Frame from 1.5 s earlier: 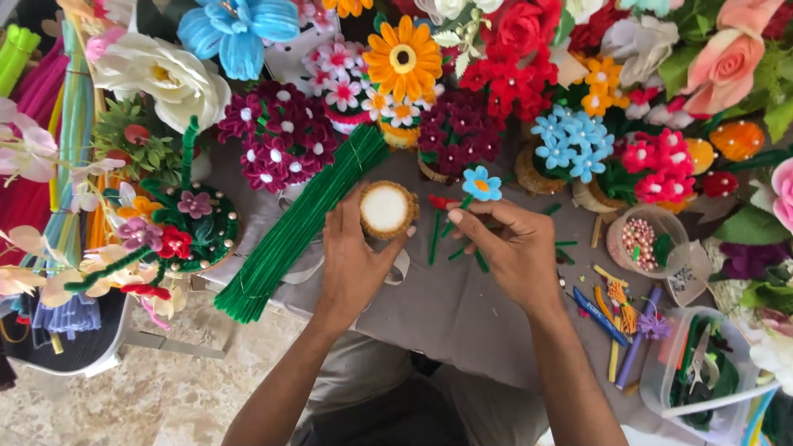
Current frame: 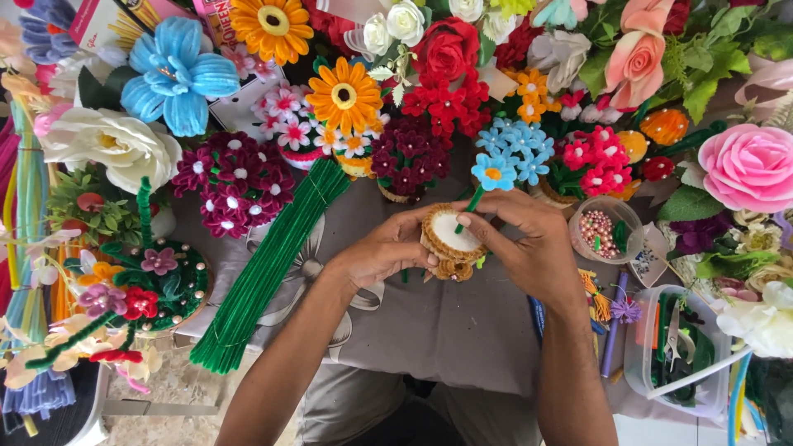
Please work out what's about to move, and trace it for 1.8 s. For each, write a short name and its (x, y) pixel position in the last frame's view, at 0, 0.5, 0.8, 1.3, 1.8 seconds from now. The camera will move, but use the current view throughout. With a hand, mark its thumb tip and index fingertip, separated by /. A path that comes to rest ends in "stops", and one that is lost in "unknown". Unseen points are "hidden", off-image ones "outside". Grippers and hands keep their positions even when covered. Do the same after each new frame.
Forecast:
blue pipe-cleaner flower with green stem: (488, 181) (480, 171) stops
left hand: (441, 259)/(463, 206) (433, 215)/(463, 207) stops

